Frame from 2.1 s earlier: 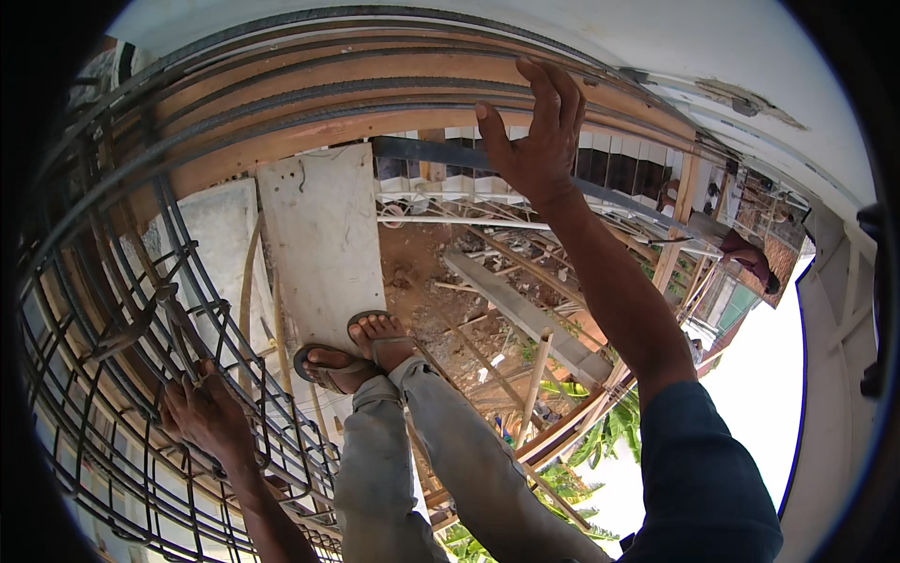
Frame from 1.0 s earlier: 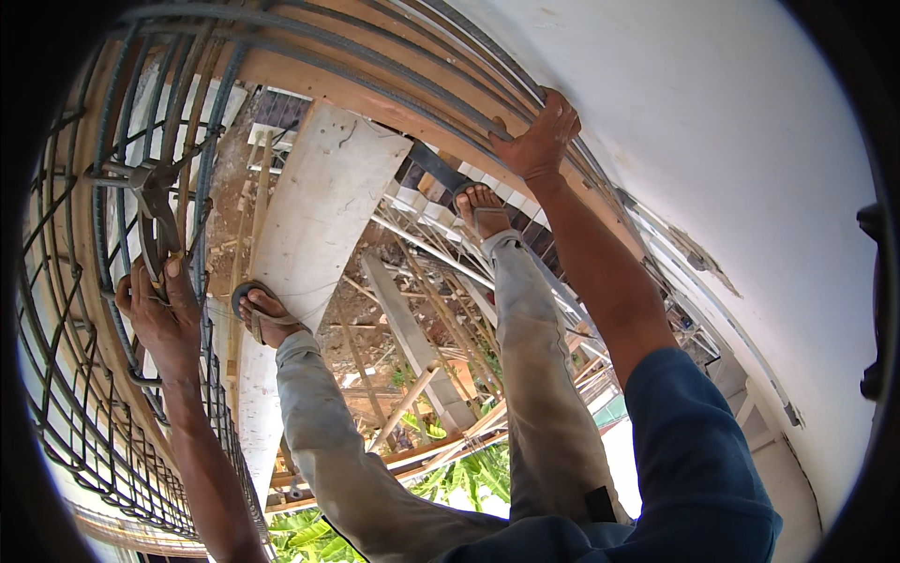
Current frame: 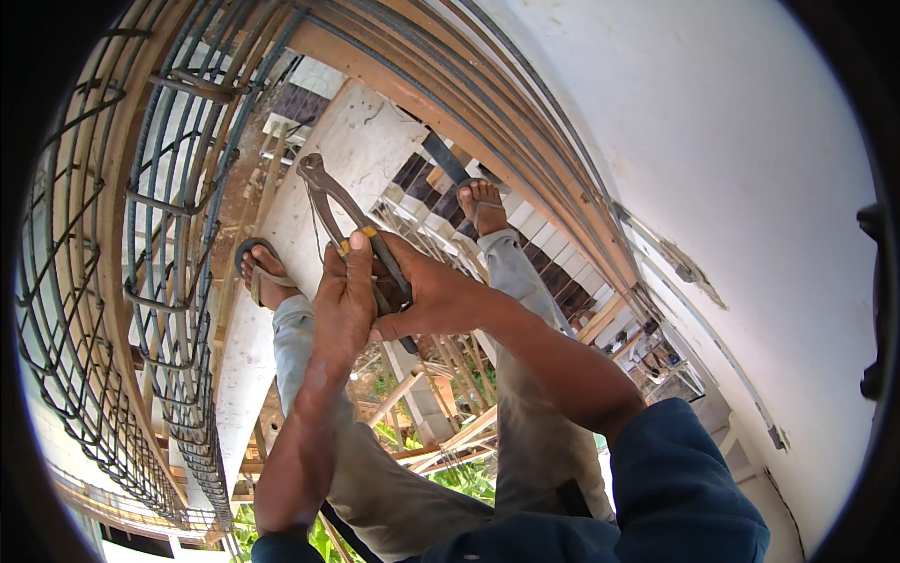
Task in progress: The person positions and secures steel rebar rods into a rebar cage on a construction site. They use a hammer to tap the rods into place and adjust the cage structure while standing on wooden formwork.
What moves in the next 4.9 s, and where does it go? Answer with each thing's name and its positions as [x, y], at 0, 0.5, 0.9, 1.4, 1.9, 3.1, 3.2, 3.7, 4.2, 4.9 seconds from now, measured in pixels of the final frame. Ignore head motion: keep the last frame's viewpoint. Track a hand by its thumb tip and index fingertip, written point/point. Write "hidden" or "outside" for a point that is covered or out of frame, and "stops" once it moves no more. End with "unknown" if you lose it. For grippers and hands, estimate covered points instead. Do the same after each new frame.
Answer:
steel pincers with yellow and black handles: [349, 236] [564, 100] [548, 95] [544, 92] [527, 103] [183, 65] [175, 62] hidden hidden hidden
left hand: [355, 231]/[365, 247] [219, 121]/[174, 135] [224, 116]/[203, 147] [237, 110]/[213, 147] [220, 126]/[204, 158] [232, 125]/[212, 134] [233, 124]/[208, 130] [293, 205]/[419, 115] unknown
right hand: [380, 327]/[365, 233] [555, 138]/[584, 121] [567, 131]/[575, 116] [563, 129]/[579, 117] [551, 127]/[559, 116] [204, 58]/[264, 34] [183, 70]/[241, 49] unknown

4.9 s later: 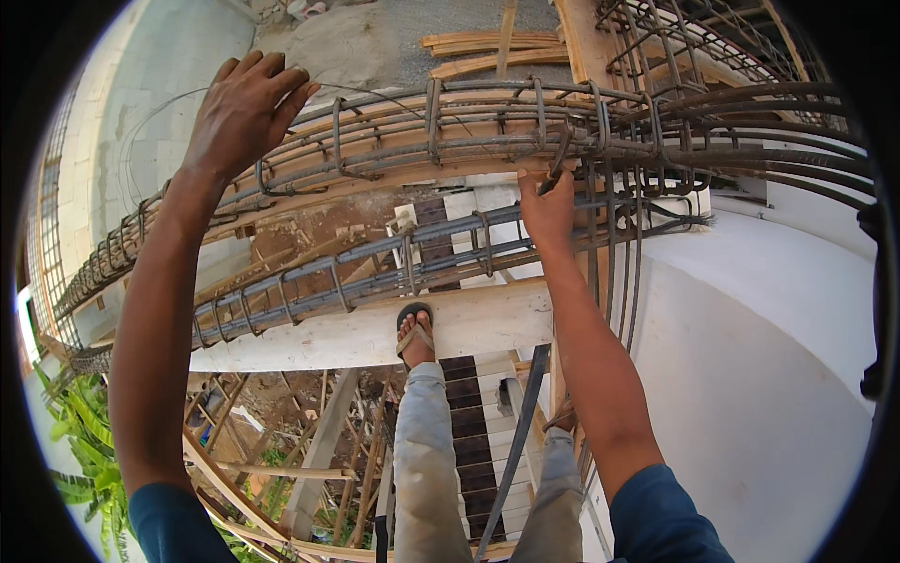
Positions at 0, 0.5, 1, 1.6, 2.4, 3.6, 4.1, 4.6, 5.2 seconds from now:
steel pincers with yellow and black handles: [558, 158] [514, 139] stops
thin tie wire: [288, 83] [218, 98] [141, 128] [150, 203] [288, 150] hidden hidden hidden hidden
narrow rebar cage: [312, 286] [312, 286] [312, 286] [312, 286] [312, 286] [368, 253] [366, 245] [347, 241] [356, 246]
left hand: [306, 94]/[294, 87] [332, 125]/[328, 113] [127, 185]/[149, 219] [87, 306]/[119, 311] [289, 173]/[281, 169] [469, 256]/[447, 256] [474, 266]/[455, 267] [476, 263]/[461, 261] [474, 254]/[453, 253]
right hand: [524, 174]/[554, 167] [402, 135]/[404, 109] outside [306, 30]/[311, 22] [325, 91]/[344, 83] [481, 253]/[482, 247] [509, 278]/[513, 268] [474, 256]/[474, 248] [474, 250]/[471, 242]

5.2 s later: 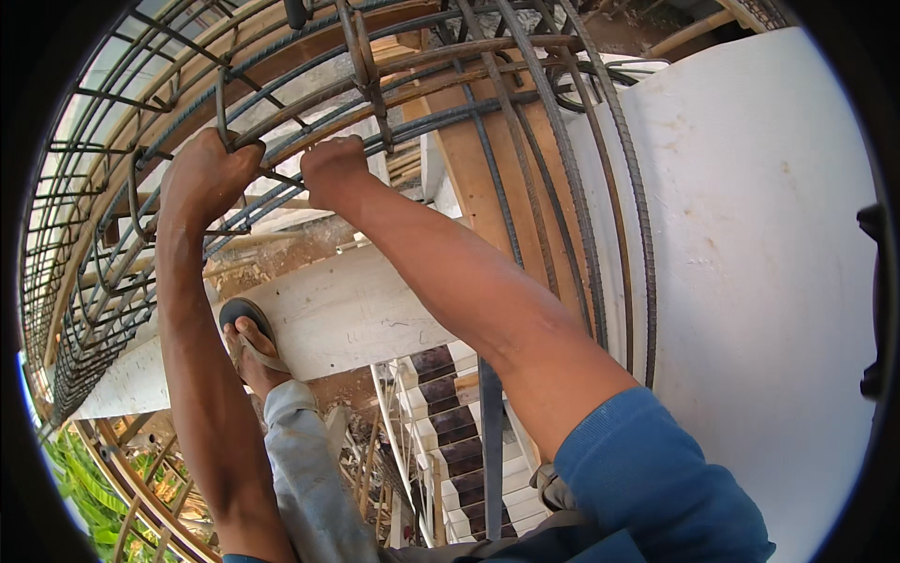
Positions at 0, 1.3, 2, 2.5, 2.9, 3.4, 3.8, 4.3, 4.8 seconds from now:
narrow rebar cage: [155, 211] [165, 185] [178, 199] [160, 206] [184, 219] [173, 202] [161, 212] [184, 175] [182, 168]
left hand: [252, 151]/[235, 167] [251, 158]/[234, 174] [253, 190]/[235, 199] [243, 184]/[227, 197] [258, 203]/[246, 213] [256, 207]/[243, 216] [265, 199]/[251, 213] [275, 208]/[254, 223] [273, 200]/[249, 217]
right hand: [325, 189]/[322, 180] [327, 193]/[329, 184] [323, 210]/[325, 202] [324, 207]/[324, 194] [339, 218]/[345, 217] [381, 250]/[383, 232] [426, 188]/[420, 213] [460, 67]/[436, 89] [460, 63]/[435, 85]

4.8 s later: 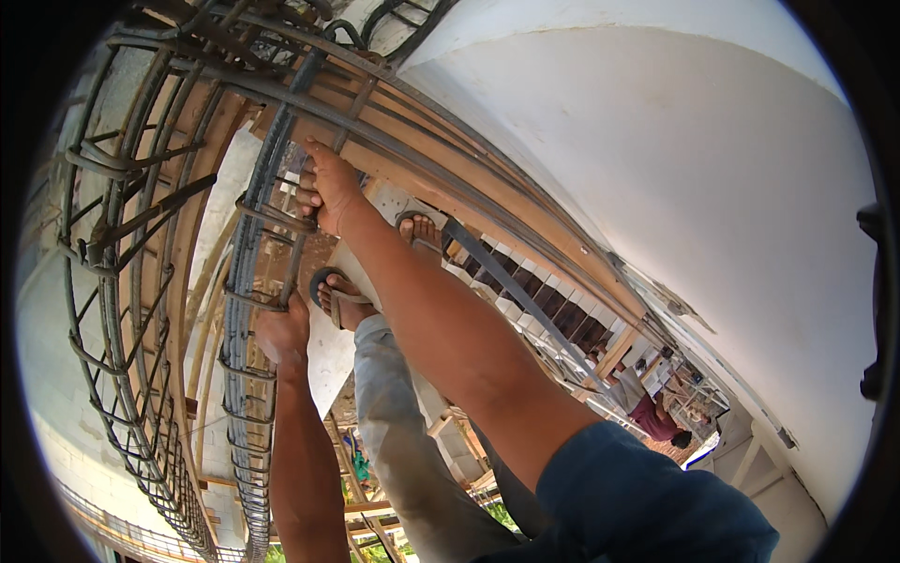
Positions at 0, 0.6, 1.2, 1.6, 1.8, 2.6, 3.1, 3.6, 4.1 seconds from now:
narrow rebar cage: [253, 338] [250, 338] [247, 332] [255, 340] [262, 341] [281, 347] [287, 362] [278, 365] [273, 348]
left hand: [293, 288]/[284, 304] [278, 290]/[268, 305] [273, 288]/[261, 307] [272, 291]/[262, 303] [271, 293]/[264, 304] [293, 304]/[291, 316] [302, 302]/[298, 315] [318, 304]/[318, 323] [307, 314]/[308, 328]
right hand: [310, 136]/[315, 169] [293, 151]/[293, 168] [294, 149]/[299, 170] [290, 149]/[308, 170] [288, 141]/[310, 168] [322, 157]/[337, 185] [333, 159]/[347, 183] [346, 205]/[326, 220] [331, 184]/[294, 189]

